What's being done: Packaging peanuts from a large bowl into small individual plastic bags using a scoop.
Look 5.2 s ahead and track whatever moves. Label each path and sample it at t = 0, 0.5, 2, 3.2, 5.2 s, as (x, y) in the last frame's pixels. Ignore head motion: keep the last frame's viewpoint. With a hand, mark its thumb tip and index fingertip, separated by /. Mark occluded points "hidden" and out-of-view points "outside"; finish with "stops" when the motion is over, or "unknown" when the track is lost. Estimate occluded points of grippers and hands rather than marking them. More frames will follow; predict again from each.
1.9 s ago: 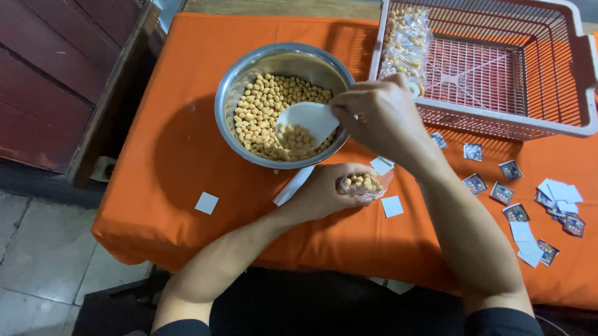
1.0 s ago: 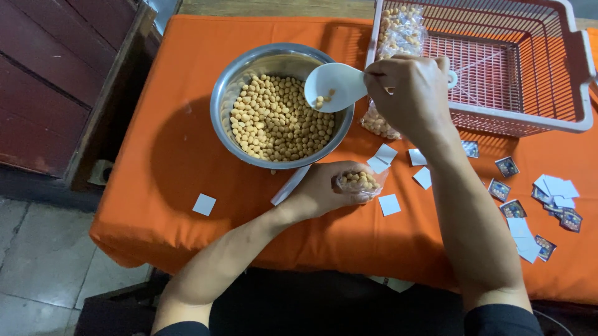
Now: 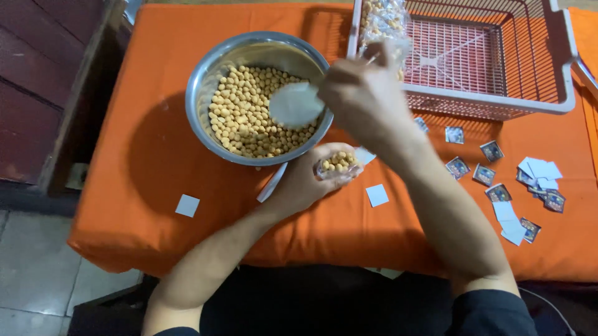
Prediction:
white plastic scoop: (313, 99) (318, 94) (307, 110) stops
small clear plastic bag: (338, 165) (340, 170) (342, 177) (363, 128) (369, 113)
left hand: (356, 175)/(355, 157) (355, 189)/(352, 157) (357, 196)/(353, 139) (343, 178)/(340, 157) (348, 232)/(341, 219)
right hand: (337, 87)/(332, 101) (329, 92)/(326, 82) (353, 195)/(343, 147) (346, 161)/(340, 153) (287, 200)/(291, 194)

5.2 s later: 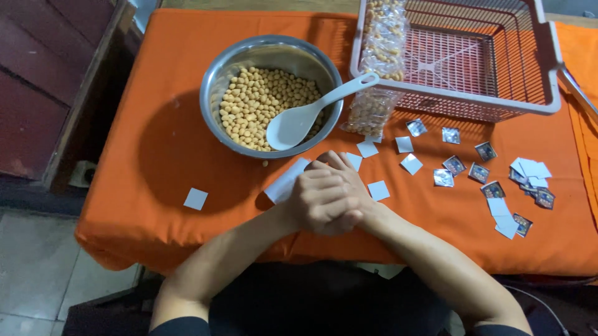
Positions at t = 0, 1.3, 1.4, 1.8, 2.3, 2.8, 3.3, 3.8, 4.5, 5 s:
small clear plastic bag: hidden (369, 133) (370, 138) (380, 149) (414, 127) (374, 142) (363, 134) (359, 149) (352, 144) (348, 141)
left hand: (359, 212)/(350, 205) (353, 162)/(364, 143) (352, 153)/(360, 148) (352, 154)/(355, 146) (357, 156)/(358, 151) (366, 170)/(351, 172) (356, 163)/(341, 177) (360, 170)/(364, 180) (353, 168)/(346, 162) (341, 158)/(335, 173)
right hand: (296, 191)/(300, 186) (388, 122)/(376, 136) (399, 115)/(381, 132) (408, 114)/(406, 106) (457, 90)/(443, 111) (352, 185)/(371, 176) (375, 158)/(373, 149) (379, 148)/(381, 108) (360, 156)/(360, 151) (364, 152)/(384, 160)

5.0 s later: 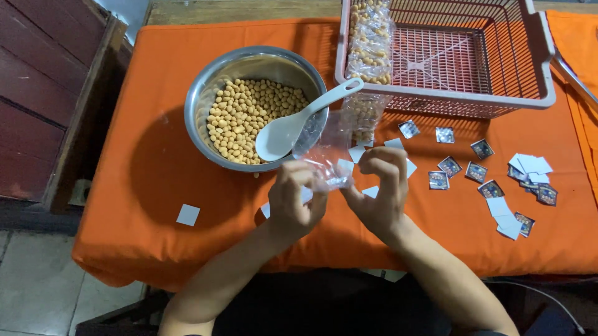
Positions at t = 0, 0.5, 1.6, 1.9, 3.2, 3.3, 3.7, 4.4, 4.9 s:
white plastic scoop: (301, 118) (301, 118) (301, 118) (301, 118) (292, 124) (284, 110) (275, 91) (309, 87) (345, 116)
small clear plastic bag: (327, 154) (332, 158) (346, 189) (338, 180) (332, 199) (334, 198) (333, 202) (332, 160) (327, 160)
left hand: (321, 172)/(316, 188) (317, 177)/(317, 180) (368, 207)/(359, 162) (348, 188)/(345, 159) (352, 229)/(358, 181) (353, 228)/(359, 182) (349, 225)/(356, 180) (346, 184)/(353, 148) (343, 173)/(350, 154)
right hand: (345, 164)/(364, 172) (342, 169)/(359, 158) (359, 174)/(359, 138) (359, 173)/(362, 159) (298, 121)/(296, 107) (297, 109)/(298, 108) (280, 93)/(279, 90) (323, 87)/(318, 81) (353, 111)/(353, 101)

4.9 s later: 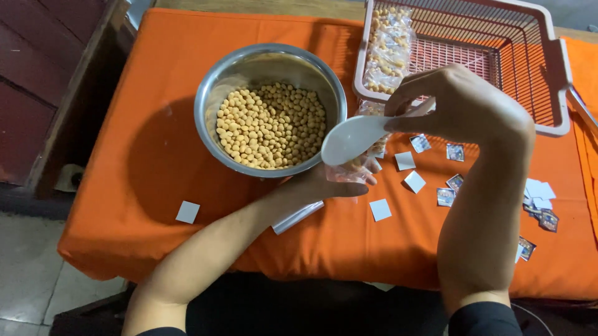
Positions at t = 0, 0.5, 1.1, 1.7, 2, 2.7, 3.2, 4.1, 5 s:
white plastic scoop: (374, 128) (309, 117) (347, 89) (376, 134) (349, 89) (333, 106) (351, 101) (378, 129) (328, 114)
left hand: (366, 187)/(373, 168) (369, 197)/(372, 152) (368, 198)/(371, 151) (368, 186)/(372, 164) (364, 186)/(364, 153) (368, 191)/(365, 170) (365, 180)/(363, 155) (370, 188)/(368, 163) (362, 193)/(364, 166)
right hand: (388, 126)/(387, 115) (316, 111)/(325, 117) (358, 95)/(356, 82) (389, 132)/(393, 127) (359, 90)/(364, 84) (348, 109)/(340, 98) (365, 106)/(359, 94) (392, 124)/(398, 117) (341, 114)/(335, 104)

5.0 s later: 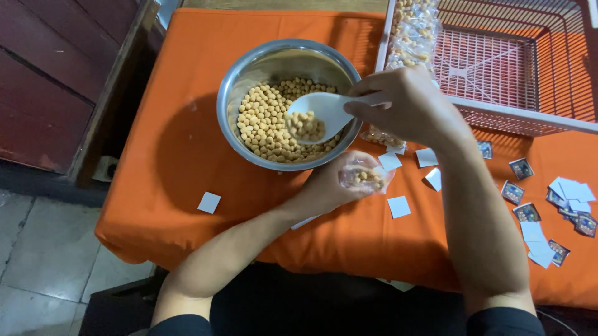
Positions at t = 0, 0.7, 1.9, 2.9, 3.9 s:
white plastic scoop: (341, 109) (373, 84) (323, 128) (369, 79) (378, 102)
right hand: (354, 109)/(348, 99) (382, 85)/(384, 74) (327, 114)/(338, 125) (382, 67)/(379, 74) (387, 94)/(392, 97)

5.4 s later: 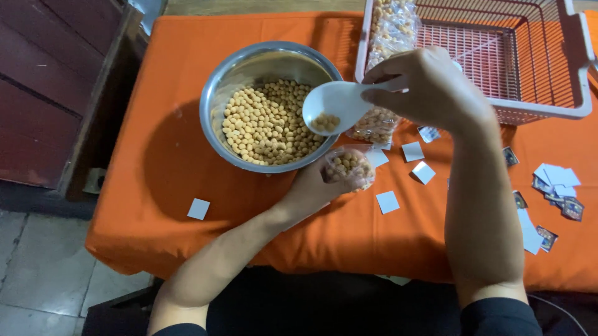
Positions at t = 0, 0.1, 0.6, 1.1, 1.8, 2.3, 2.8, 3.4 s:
white plastic scoop: (357, 98) (367, 107) (373, 121) (309, 127) (356, 93) (345, 100) (311, 116) (311, 116)
small clear plastic bag: (349, 168) (349, 167) (351, 164) (352, 174) (351, 174) (352, 172) (356, 179) (362, 185)
left hand: (359, 180)/(354, 153) (360, 179)/(352, 153) (364, 184)/(350, 155) (368, 195)/(364, 158) (361, 182)/(357, 160) (366, 182)/(367, 156) (371, 189)/(357, 143) (375, 205)/(365, 148)
right hand: (370, 96)/(367, 82) (380, 109)/(375, 88) (382, 112)/(388, 109) (311, 120)/(319, 121) (371, 86)/(366, 81) (348, 98)/(354, 92) (349, 154)/(364, 147) (369, 170)/(364, 167)

